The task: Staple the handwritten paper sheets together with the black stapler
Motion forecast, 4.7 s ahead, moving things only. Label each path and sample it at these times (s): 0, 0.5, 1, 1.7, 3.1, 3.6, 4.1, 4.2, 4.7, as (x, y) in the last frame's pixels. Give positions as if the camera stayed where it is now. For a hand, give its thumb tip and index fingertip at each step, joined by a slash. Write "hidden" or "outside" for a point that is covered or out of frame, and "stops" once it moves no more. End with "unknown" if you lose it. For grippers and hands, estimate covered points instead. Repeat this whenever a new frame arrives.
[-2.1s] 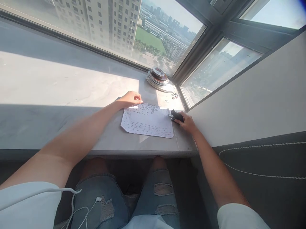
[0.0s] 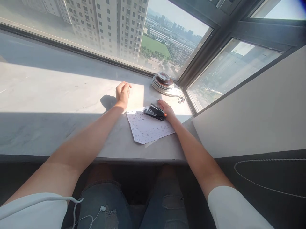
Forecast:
black stapler: (155, 113) (138, 111) (138, 111) (138, 111) (149, 108) (152, 108) stops
handwritten paper sheets: (149, 127) (132, 126) (151, 122) stops
left hand: (128, 83)/(129, 88) (118, 82)/(119, 86) (120, 84)/(121, 87) (139, 102)/(143, 102) (143, 101)/(144, 103) (150, 106)/(151, 101) (152, 108)/(145, 104) (153, 109)/(145, 104) (151, 114)/(148, 108)
right hand: (159, 105)/(156, 102) (141, 104)/(137, 100) (141, 104)/(136, 102) (152, 108)/(151, 108) (155, 107)/(156, 108) (156, 106)/(158, 108) (162, 99)/(161, 104) (162, 101)/(158, 104) (156, 113)/(154, 108)

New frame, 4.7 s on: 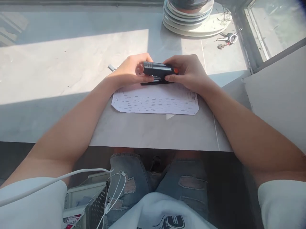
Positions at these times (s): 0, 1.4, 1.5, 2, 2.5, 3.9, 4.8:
black stapler: (159, 73) (163, 76) (163, 76) (162, 74) (160, 61) (162, 73) (159, 80)
left hand: (156, 81)/(151, 71) (127, 31)/(148, 44) (126, 29)/(148, 46) (140, 43)/(150, 56) (147, 52)/(150, 52) (152, 65)/(149, 59) (153, 70)/(148, 65)
right hand: (164, 79)/(161, 70) (182, 76)/(164, 70) (182, 76)/(164, 69) (164, 80)/(163, 73) (166, 65)/(150, 69) (166, 76)/(172, 66) (158, 81)/(149, 75)

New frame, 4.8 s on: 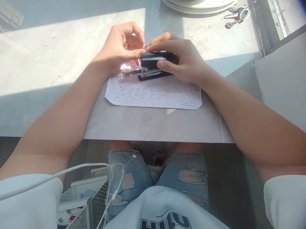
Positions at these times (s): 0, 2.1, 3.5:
black stapler: (157, 65) (158, 65) (163, 53)
handwritten paper sheets: (153, 86) (153, 86) (155, 75)
left hand: (149, 51)/(144, 46) (124, 38)/(126, 34) (117, 43)/(114, 42)
right hand: (156, 64)/(145, 56) (200, 14)/(187, 22) (167, 67)/(176, 55)

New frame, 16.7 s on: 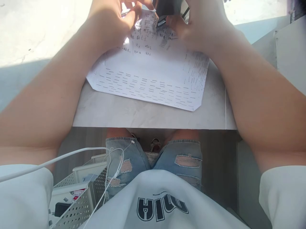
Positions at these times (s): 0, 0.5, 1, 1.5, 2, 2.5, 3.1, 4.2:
black stapler: hidden (166, 18) (169, 12) (180, 12) (179, 10) (181, 11) (181, 14) (179, 15)
handwritten paper sheets: hidden (149, 69) (149, 70) (152, 75) (152, 74) (153, 75) (152, 76) (151, 65)

